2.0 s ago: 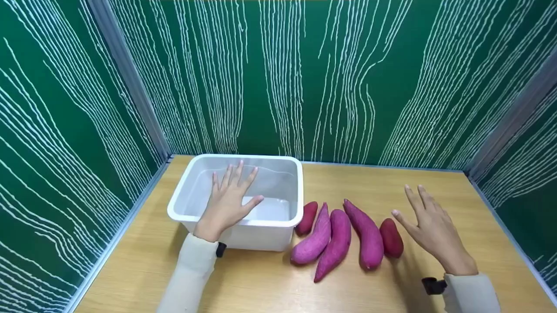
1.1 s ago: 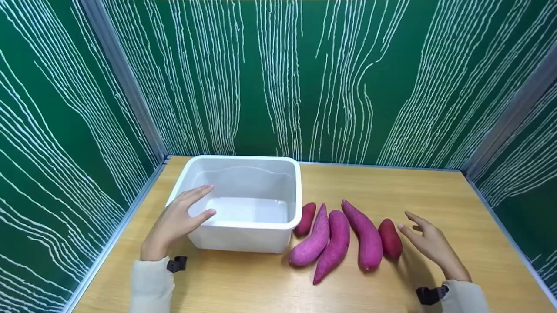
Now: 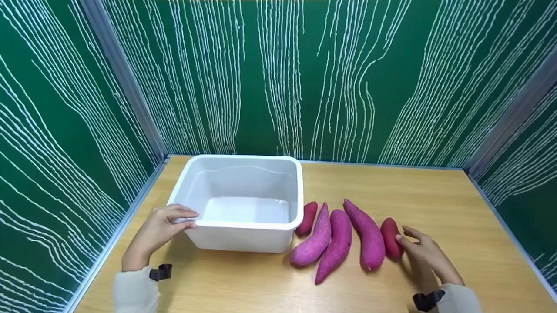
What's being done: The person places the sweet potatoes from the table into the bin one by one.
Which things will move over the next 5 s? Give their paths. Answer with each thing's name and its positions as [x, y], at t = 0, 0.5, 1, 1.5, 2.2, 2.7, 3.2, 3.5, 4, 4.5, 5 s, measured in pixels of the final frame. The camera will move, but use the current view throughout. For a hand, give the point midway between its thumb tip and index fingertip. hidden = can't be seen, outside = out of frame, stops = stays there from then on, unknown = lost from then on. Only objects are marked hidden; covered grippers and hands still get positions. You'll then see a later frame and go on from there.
small red sweet potato: [392, 238] [391, 238] [391, 239] [390, 238] [391, 236] [392, 231] [392, 220] [389, 215] [378, 205] [369, 194] [353, 182]
right hand: [411, 229] [407, 232] [405, 232] [404, 232] [405, 230] [406, 225] [404, 215] [402, 211] [393, 201] [384, 190] [367, 179]

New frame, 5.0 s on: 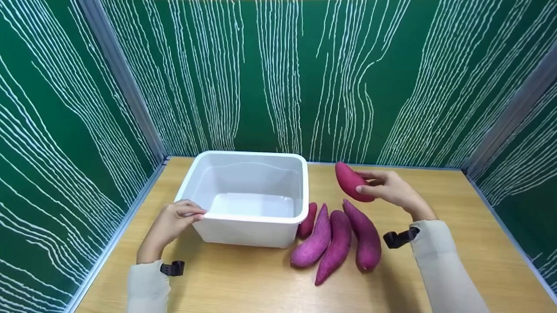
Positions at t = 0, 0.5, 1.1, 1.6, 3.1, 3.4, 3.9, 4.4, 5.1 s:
small red sweet potato: [352, 182] [336, 172] [313, 167] [303, 167] [290, 169] [288, 170] [284, 176] [257, 203] [257, 203]
right hand: [367, 179] [349, 170] [326, 166] [315, 165] [301, 167] [299, 168] [300, 167] [304, 169] [306, 170]

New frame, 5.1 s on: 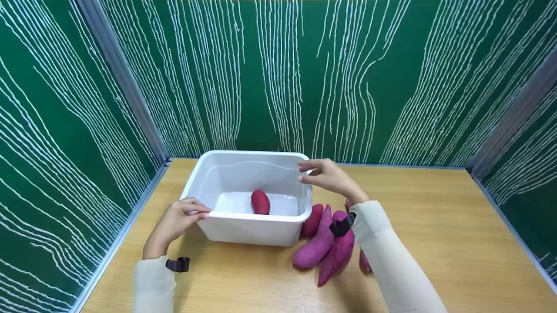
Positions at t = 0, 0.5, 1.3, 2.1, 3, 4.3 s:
long curved purple sweet potato: [365, 259] [365, 259] [365, 259] [365, 259] [365, 259] [366, 233]
right hand: [308, 171] [318, 172] [353, 181] [375, 201] [387, 221] [384, 230]

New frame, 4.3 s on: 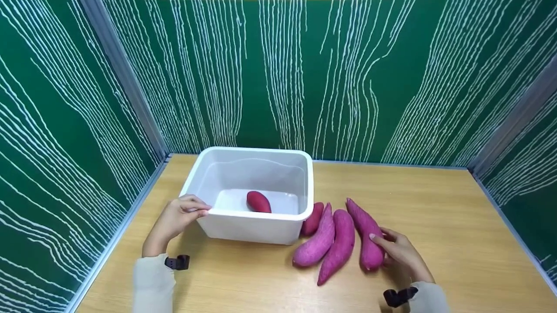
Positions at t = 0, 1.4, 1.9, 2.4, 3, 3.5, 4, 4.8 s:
long curved purple sweet potato: [369, 233] [368, 233] [367, 231] [367, 227] [365, 217] [361, 204] [358, 192] [347, 179]
right hand: [386, 230] [386, 231] [387, 232] [387, 228] [386, 216] [381, 203] [376, 192] [365, 179]

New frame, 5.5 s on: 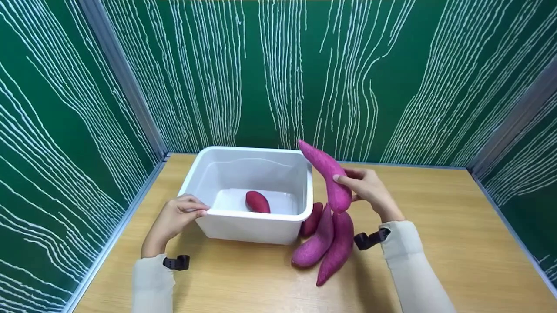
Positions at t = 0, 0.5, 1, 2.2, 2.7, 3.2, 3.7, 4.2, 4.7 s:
long curved purple sweet potato: [332, 173] [320, 169] [309, 166] [289, 167] [287, 170] [286, 171] [276, 200] stops
right hand: [346, 172] [334, 168] [324, 165] [303, 166] [301, 169] [301, 170] [305, 168] stops

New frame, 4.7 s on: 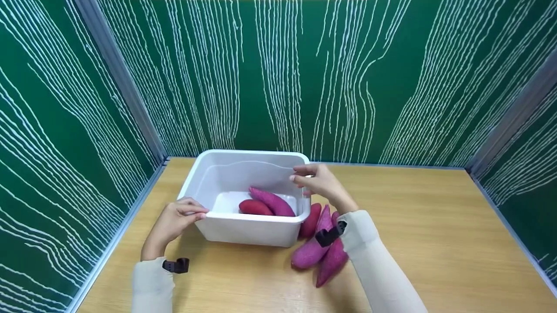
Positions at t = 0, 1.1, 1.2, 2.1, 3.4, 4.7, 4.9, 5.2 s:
right hand: [303, 173] [326, 179] [329, 181] [352, 198] [361, 224] [358, 231] stops

